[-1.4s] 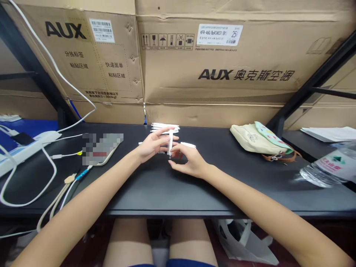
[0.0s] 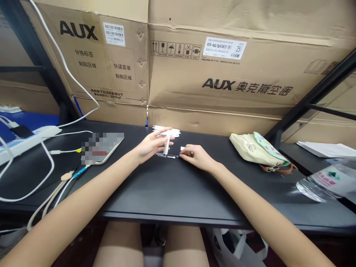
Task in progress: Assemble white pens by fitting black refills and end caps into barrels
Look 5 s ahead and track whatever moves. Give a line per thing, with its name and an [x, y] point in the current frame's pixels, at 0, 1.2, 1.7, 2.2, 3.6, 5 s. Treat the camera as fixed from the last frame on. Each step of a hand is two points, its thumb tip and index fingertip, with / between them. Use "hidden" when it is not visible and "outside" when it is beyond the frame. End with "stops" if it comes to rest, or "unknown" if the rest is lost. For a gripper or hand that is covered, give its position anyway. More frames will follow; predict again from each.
white pen barrel: [167, 145] [169, 147] [176, 158] [177, 159] [172, 153] [173, 159]
black pen refill: [169, 156] [195, 140] [193, 141] [189, 146] [179, 138] [178, 141]
left hand: [170, 138]/[172, 129] [173, 144]/[174, 137] [182, 156]/[185, 151] [183, 156]/[186, 151] [178, 151]/[178, 136] [179, 155]/[180, 139]
right hand: [181, 154]/[181, 158] [204, 131]/[205, 133] [205, 131]/[204, 135] [196, 136]/[195, 140] [193, 155]/[196, 158] [188, 147]/[188, 148]

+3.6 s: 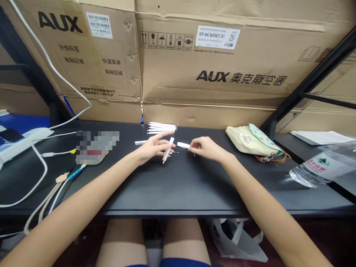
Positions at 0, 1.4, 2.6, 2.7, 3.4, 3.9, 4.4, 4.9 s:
white pen barrel: [168, 151] [169, 156] [172, 156] [172, 157] [172, 161] [172, 164] [167, 154] [172, 150]
black pen refill: [174, 134] [174, 138] [181, 137] [184, 139] [183, 141] [182, 147] hidden hidden
white tapered pen cap: [184, 145] [184, 145] [184, 145] [188, 145] [198, 133] [193, 135] [187, 141] [185, 147]
left hand: [173, 148]/[174, 133] [175, 152]/[176, 135] [178, 153]/[180, 144] [178, 155]/[181, 147] [178, 157]/[182, 142] [179, 161]/[184, 144] [178, 152]/[177, 149] [178, 152]/[178, 153]
right hand: [189, 151]/[192, 154] [184, 143]/[184, 144] [187, 140]/[187, 141] [186, 142]/[186, 144] [195, 132]/[196, 132] [190, 130]/[191, 135] [185, 143]/[184, 140] [186, 146]/[187, 147]

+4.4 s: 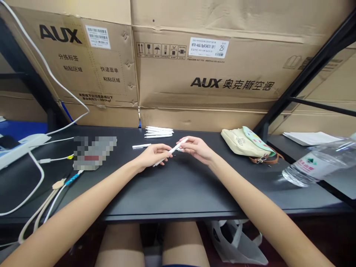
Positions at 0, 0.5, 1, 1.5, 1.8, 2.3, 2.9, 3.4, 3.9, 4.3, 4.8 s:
white pen barrel: [164, 157] [168, 153] [167, 154] [167, 154] [167, 153] [160, 142] [161, 144] [161, 143] [161, 142] [160, 143] [156, 136]
white tapered pen cap: [180, 145] [178, 150] [179, 151] [178, 150] [177, 150] [175, 142] [168, 154] [169, 153] [171, 152] [170, 152] [169, 140]
left hand: [174, 155]/[173, 152] [173, 155]/[174, 156] [173, 154]/[174, 156] [173, 155]/[174, 156] [172, 154]/[173, 156] [165, 143]/[161, 140] [156, 137]/[152, 133] [155, 136]/[152, 132] [155, 135]/[151, 133] [155, 136]/[151, 133] [149, 132]/[145, 131]
right hand: [181, 146]/[179, 143] [181, 149]/[182, 150] [180, 146]/[183, 154] [180, 148]/[184, 155] [180, 149]/[182, 152] [179, 144]/[180, 148] [168, 156]/[166, 156] [169, 155]/[168, 157] [170, 154]/[169, 156] [170, 155]/[169, 158] [175, 142]/[174, 142]

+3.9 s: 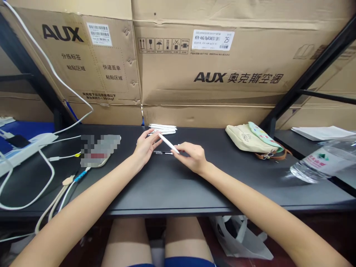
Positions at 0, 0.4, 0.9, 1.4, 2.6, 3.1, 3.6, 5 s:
white pen barrel: [165, 139] [164, 140] [159, 133] [154, 127] [157, 127] stops
black pen refill: [163, 153] [163, 153] [163, 153] [163, 153] [163, 150] [165, 149] [168, 146] [174, 147]
white tapered pen cap: [175, 149] [174, 150] [173, 137] [167, 127] stops
small pen clicker end cap: hidden hidden hidden [176, 153] [169, 146] hidden hidden [174, 141]
left hand: [158, 133]/[154, 130] [158, 133]/[154, 131] [152, 129]/[148, 128] [142, 129]/[140, 127] [161, 155]/[161, 152] [165, 151]/[164, 152] [168, 151]/[167, 150] [150, 144]/[149, 142]
right hand: [174, 151]/[173, 153] [174, 152]/[173, 155] [178, 139]/[177, 139] [172, 128]/[169, 127] [172, 148]/[172, 151] [172, 149]/[171, 151] [173, 146]/[170, 149] [174, 140]/[177, 141]

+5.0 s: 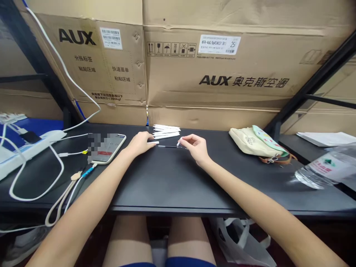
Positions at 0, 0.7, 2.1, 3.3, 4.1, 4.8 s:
white pen barrel: [151, 140] [175, 150] [173, 145] [169, 145] [173, 157] [173, 156]
black pen refill: [168, 146] [168, 146] [168, 146] [180, 141] [182, 144] [181, 140]
small pen clicker end cap: [179, 142] [180, 137] [172, 159] [166, 156] [165, 166] [168, 168]
left hand: [155, 143]/[154, 142] [180, 150]/[179, 150] [175, 140]/[178, 137] [175, 140]/[174, 137] [179, 152]/[180, 150] [180, 152]/[181, 144]
right hand: [180, 140]/[182, 142] [182, 138]/[183, 139] [173, 161]/[173, 130] [183, 139]/[184, 140] [184, 137]/[184, 140] [188, 135]/[187, 135]

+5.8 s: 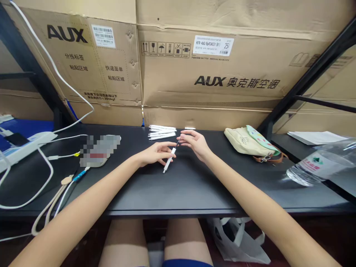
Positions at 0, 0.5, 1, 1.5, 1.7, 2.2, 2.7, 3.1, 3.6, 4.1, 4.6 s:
white pen barrel: [170, 159] [168, 155] [168, 155] [167, 156] [169, 159] [172, 164] [165, 155] [167, 149] stops
black pen refill: [177, 145] [174, 137] [175, 138] [173, 136] [175, 140] [179, 147] hidden hidden hidden hidden hidden
white tapered pen cap: [190, 128] [190, 128] [188, 129] [185, 125] [186, 130] [188, 135] [180, 142] [178, 145] stops
small pen clicker end cap: [164, 172] [164, 167] [164, 167] [163, 168] [165, 171] [166, 176] [157, 164] hidden hidden hidden hidden
left hand: [176, 156]/[178, 147] [174, 151]/[175, 142] [175, 151]/[176, 143] [174, 151]/[173, 139] [176, 155]/[175, 138] [178, 158]/[181, 143] [175, 152]/[174, 147] [173, 150]/[172, 149] stops
right hand: [181, 136]/[181, 135] [191, 129]/[186, 126] [190, 133]/[189, 131] [187, 126]/[188, 126] [186, 128]/[187, 131] [186, 131]/[187, 135] [181, 137]/[181, 139] [179, 144]/[179, 143] [178, 145]/[178, 145] [180, 143]/[182, 148] [181, 145]/[181, 146]

